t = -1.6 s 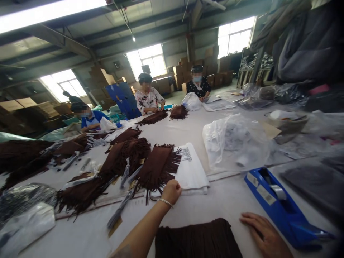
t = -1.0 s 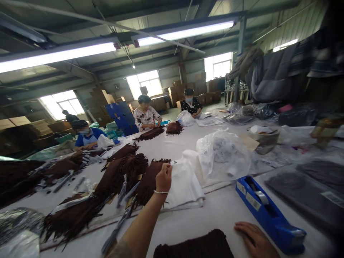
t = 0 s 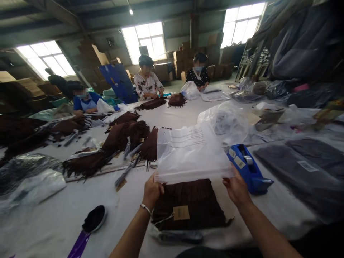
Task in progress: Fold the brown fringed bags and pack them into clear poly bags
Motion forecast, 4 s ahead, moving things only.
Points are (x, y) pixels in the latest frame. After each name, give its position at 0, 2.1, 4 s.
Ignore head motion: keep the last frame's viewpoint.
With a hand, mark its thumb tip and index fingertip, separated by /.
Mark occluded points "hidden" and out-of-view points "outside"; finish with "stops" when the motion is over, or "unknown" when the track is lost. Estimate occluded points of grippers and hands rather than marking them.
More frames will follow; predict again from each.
clear poly bag with printed text: (191, 154) (184, 210) (186, 192)
folded brown fringed bag: (188, 204) (188, 204) (183, 185)
left hand: (159, 174)/(161, 170) (136, 242)/(143, 244) (210, 201)/(210, 200)
right hand: (225, 173)/(229, 161) (239, 215)/(232, 199) (225, 216)/(219, 200)

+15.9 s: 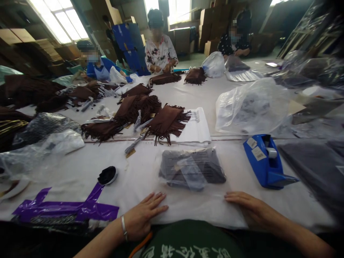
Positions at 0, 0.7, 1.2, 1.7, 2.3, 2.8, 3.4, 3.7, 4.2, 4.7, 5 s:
folded brown fringed bag: (192, 168) (192, 168) (189, 180) (193, 180) (191, 180) (191, 180) (189, 176) (189, 175) (189, 174) (188, 181) (188, 179)
piece of clear tape: hidden hidden hidden hidden hidden hidden (287, 174) (285, 168) (294, 161) (317, 180) (195, 163)
left hand: (143, 226)/(169, 208) (153, 196)/(158, 192) (159, 177)/(160, 171) (192, 192)/(190, 186) (194, 192)/(192, 187) (190, 180)/(187, 184) (189, 176)/(185, 181) stops
right hand: (239, 206)/(226, 199) (230, 194)/(225, 192) (221, 188)/(219, 192) (222, 189)/(220, 194) (222, 189)/(220, 193) (224, 185)/(227, 196) (291, 176)/(289, 170) (297, 171)/(285, 170) (300, 170)/(294, 164) (286, 187)/(295, 179) (206, 181)/(196, 163)

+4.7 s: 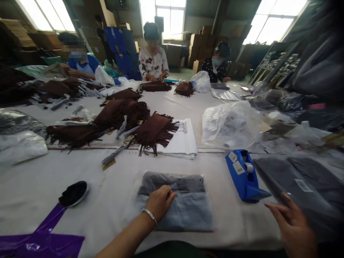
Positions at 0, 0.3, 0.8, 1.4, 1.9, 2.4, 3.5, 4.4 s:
clear poly bag with printed text: (175, 201) (175, 200) (176, 199) (174, 202) (167, 200) stops
folded brown fringed bag: (175, 198) (175, 196) (176, 196) (174, 198) (168, 196) stops
piece of clear tape: (288, 195) (182, 177) (198, 186) (197, 178) (180, 203) (182, 207) (173, 203) (173, 186)
left hand: (175, 192)/(171, 196) (175, 192)/(171, 196) (174, 193)/(171, 196) (174, 193)/(171, 197) (179, 207)/(183, 204) (180, 210)/(183, 209) (174, 206)/(175, 214) (148, 206)/(150, 196)
right hand: (264, 202)/(271, 193) (194, 197)/(184, 178) (193, 189)/(194, 190) (194, 175)/(193, 173) (192, 204)/(189, 192) (189, 205)/(186, 193) (182, 212)/(182, 193) (173, 197)/(174, 201)

